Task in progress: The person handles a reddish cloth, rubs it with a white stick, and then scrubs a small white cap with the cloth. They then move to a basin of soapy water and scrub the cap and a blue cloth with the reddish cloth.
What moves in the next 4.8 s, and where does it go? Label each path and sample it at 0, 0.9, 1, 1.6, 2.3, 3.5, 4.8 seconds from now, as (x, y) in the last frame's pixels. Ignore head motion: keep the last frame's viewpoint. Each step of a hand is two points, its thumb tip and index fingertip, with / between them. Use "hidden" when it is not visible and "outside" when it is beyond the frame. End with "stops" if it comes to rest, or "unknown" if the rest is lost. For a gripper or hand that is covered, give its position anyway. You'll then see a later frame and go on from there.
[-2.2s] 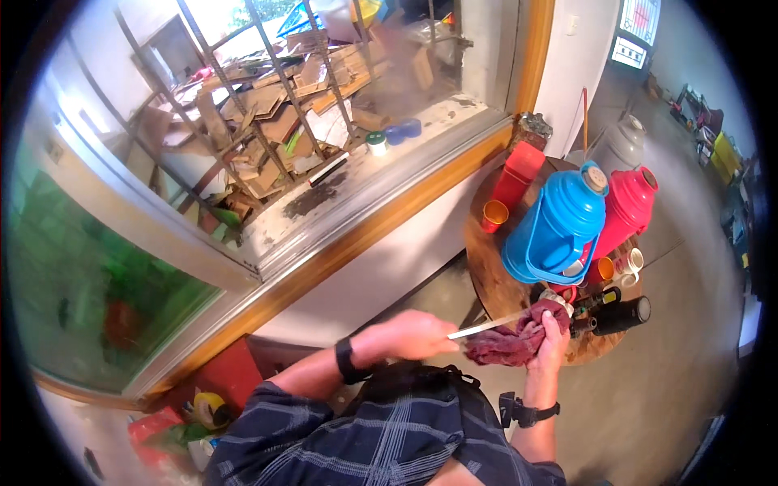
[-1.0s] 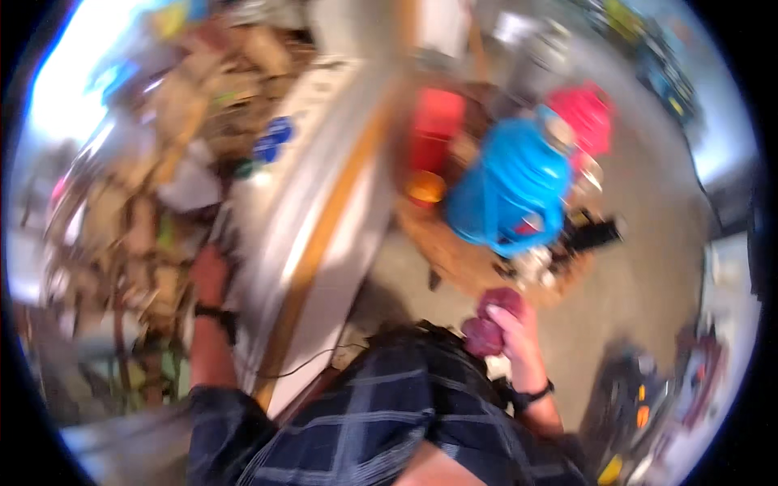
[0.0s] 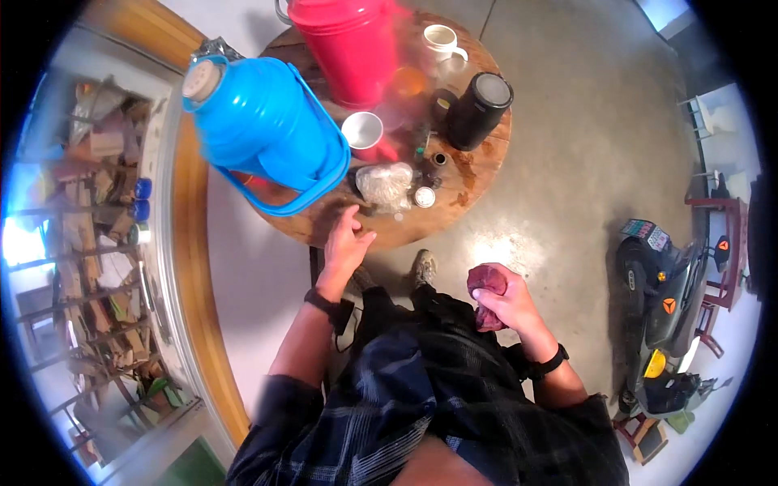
reddish cloth: (487, 293) (432, 241) (432, 241) (439, 254) (445, 274) (439, 244) (473, 274)
small dark bottle: (363, 209) hidden hidden hidden (410, 271) (370, 280) (340, 299)
left hand: (372, 235)/(357, 213) (436, 270)/(437, 243) (433, 269)/(433, 243) (442, 279)/(448, 253) (422, 287)/(430, 270) (398, 300)/(401, 246) (346, 294)/(353, 282)
right hand: (475, 294)/(476, 274) (422, 268)/(419, 238) (421, 267)/(418, 240) (419, 287)/(413, 261) (449, 234)/(437, 224) (419, 252)/(412, 219) (462, 261)/(458, 249)

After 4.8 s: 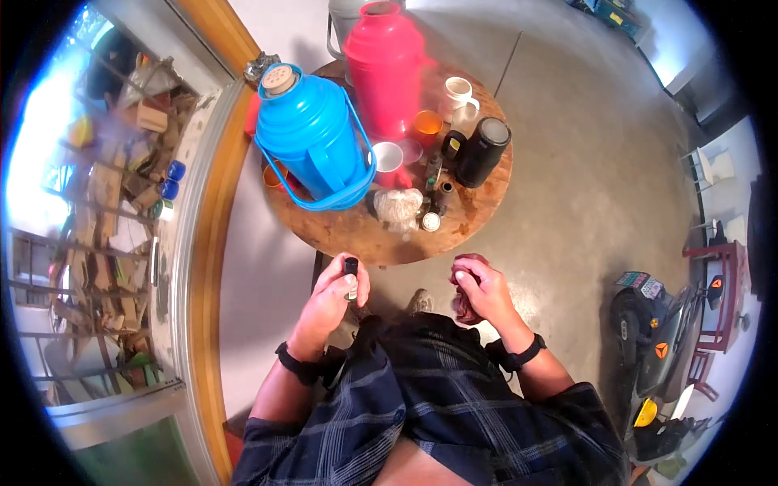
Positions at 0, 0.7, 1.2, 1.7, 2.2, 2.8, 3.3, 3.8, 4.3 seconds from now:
reddish cloth: (467, 288) (475, 308) (480, 314) (481, 304) (481, 307) (487, 309) (474, 272) (450, 277) (405, 257)
small dark bottle: (351, 278) (355, 232) (356, 222) (354, 220) (358, 214) stops
small white cap: (430, 222) (430, 222) (430, 222) (430, 222) (431, 222) (439, 236) (444, 239) (432, 241) (384, 260)
left hand: (356, 278)/(363, 271) (364, 237)/(361, 223) (364, 227)/(362, 214) (360, 230)/(349, 212) (434, 240)/(424, 218) (437, 245)/(431, 229) (428, 242)/(434, 232) (431, 258)/(423, 232) (402, 277)/(391, 232)
right hand: (458, 274)/(455, 265) (470, 299)/(470, 290) (481, 305)/(481, 296) (477, 297)/(478, 287) (479, 302)/(479, 291) (485, 300)/(484, 292) (482, 253)/(478, 241) (449, 251)/(446, 233) (397, 268)/(396, 245)

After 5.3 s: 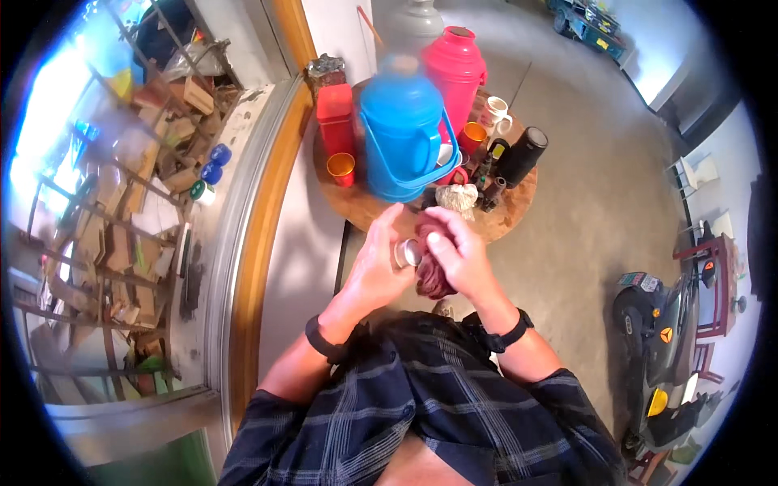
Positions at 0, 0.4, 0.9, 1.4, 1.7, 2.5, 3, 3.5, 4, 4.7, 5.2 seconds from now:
reddish cloth: (433, 261) (408, 290) (402, 296) (402, 281) (397, 276) (393, 251) (390, 253) (380, 244) (423, 300) (440, 239) (452, 262)
small white cap: (407, 253) (388, 270) (376, 273) (366, 264) (368, 270) (359, 250) (355, 240) (368, 262) (387, 291) (407, 242) (421, 238)
left hand: (411, 267)/(399, 208) (392, 276)/(387, 225) (390, 284)/(372, 234) (384, 279)/(372, 248) (377, 272)/(372, 251) (363, 242)/(365, 247) (343, 227)/(362, 239) (354, 239)/(354, 237) (390, 288)/(385, 270) (395, 235)/(409, 231) (382, 225)/(405, 234)
right hand: (426, 241)/(424, 217) (409, 245)/(402, 233) (402, 259)/(395, 243) (397, 271)/(397, 232) (395, 280)/(389, 248) (390, 276)/(380, 247) (388, 273)/(372, 250) (378, 269)/(373, 243) (395, 266)/(387, 270) (424, 263)/(428, 236) (447, 224)/(436, 213)

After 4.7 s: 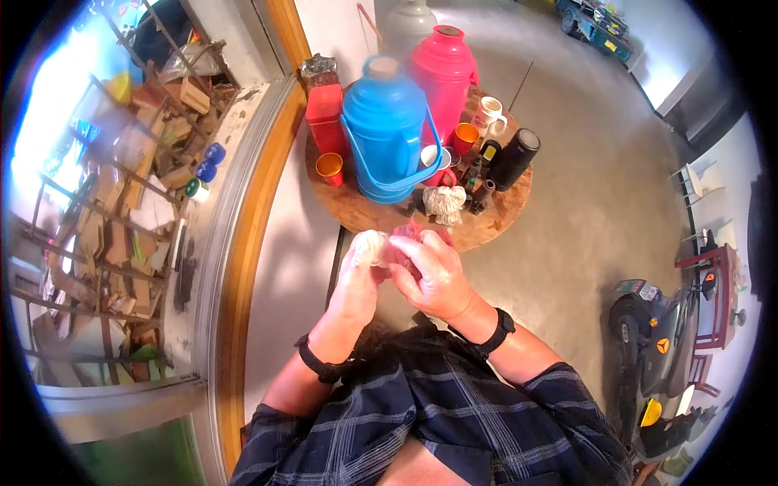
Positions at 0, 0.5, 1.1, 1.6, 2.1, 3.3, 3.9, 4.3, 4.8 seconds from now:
reddish cloth: (410, 244) (424, 267) (439, 294) (472, 280) (461, 276) (500, 246) (452, 269) (464, 278) (465, 280)
small white cap: (370, 248) (380, 246) (397, 250) (394, 235) (429, 254) (460, 235) (444, 248) (433, 256) (436, 265)
left hand: (364, 239)/(382, 235) (354, 229)/(376, 238) (393, 242)/(399, 246) (383, 225)/(393, 231) (430, 246)/(432, 247) (448, 218)/(470, 218) (419, 244)/(440, 233) (432, 260)/(426, 239) (429, 264)/(430, 247)
right hand: (393, 268)/(397, 241) (419, 229)/(411, 217) (421, 249)/(413, 227) (423, 281)/(416, 252) (447, 238)/(433, 236) (507, 234)/(505, 209) (456, 254)/(447, 231) (453, 246)/(444, 228) (456, 251)/(445, 234)

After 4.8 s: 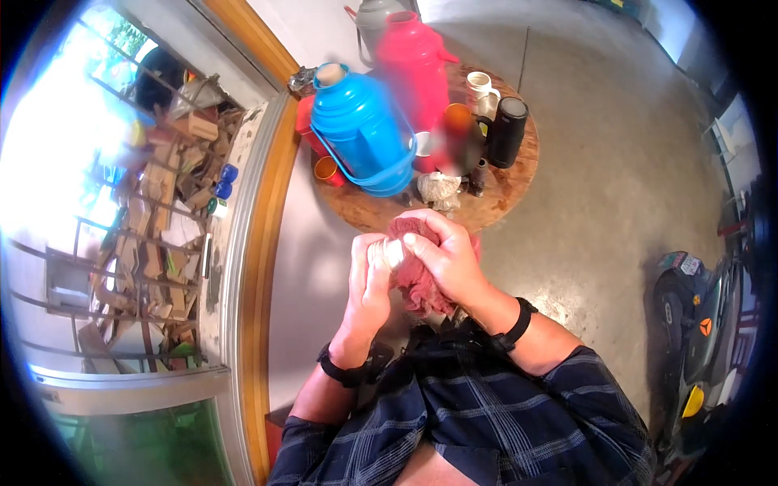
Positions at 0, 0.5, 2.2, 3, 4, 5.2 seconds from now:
reddish cloth: (421, 267) (420, 262) (359, 297) (520, 414) (601, 409) hidden
small white cap: (391, 254) (396, 267) (330, 351) (608, 468) (631, 448) hidden
left hand: (381, 253)/(386, 236) (386, 253)/(399, 251) (343, 346)/(319, 343) (613, 475)/(594, 477) (632, 454)/(625, 450) unknown
right hand: (406, 238)/(396, 222) (413, 259)/(405, 235) (323, 281)/(322, 288) (507, 446)/(504, 446) (596, 436)/(583, 439) unknown

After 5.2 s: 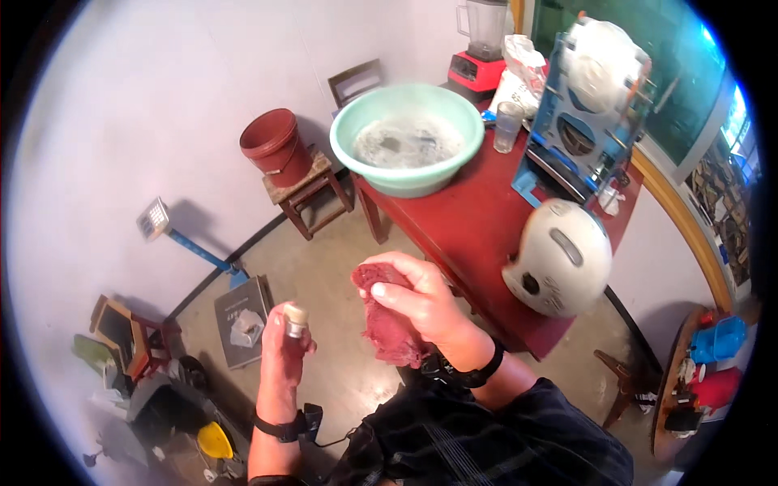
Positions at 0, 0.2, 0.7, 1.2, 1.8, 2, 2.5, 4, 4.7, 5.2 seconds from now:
reddish cloth: (388, 316) (374, 231) (417, 50) (408, 70) (433, 80) (432, 79) (433, 100) (414, 139) (409, 129) (406, 155)
small white cap: (294, 320) (284, 235) (360, 110) (393, 153) hidden hidden hidden (396, 136) (399, 118) (391, 120)
left hand: (275, 314)/(292, 307) (270, 228)/(286, 228) (362, 113)/(365, 110) (387, 151)/(396, 151) (393, 163)/(392, 165) (390, 164)/(390, 163) (388, 160)/(400, 164) (388, 140)/(396, 134) (391, 123)/(403, 118) (383, 125)/(399, 115)
right hand: (374, 290)/(360, 273) (370, 202)/(358, 191) (434, 2)/outside (424, 46)/(428, 44) (442, 65)/(445, 64) (440, 64)/(443, 64) (437, 88)/(439, 87) (409, 138)/(417, 139) (411, 115)/(426, 117) (409, 132)/(420, 138)

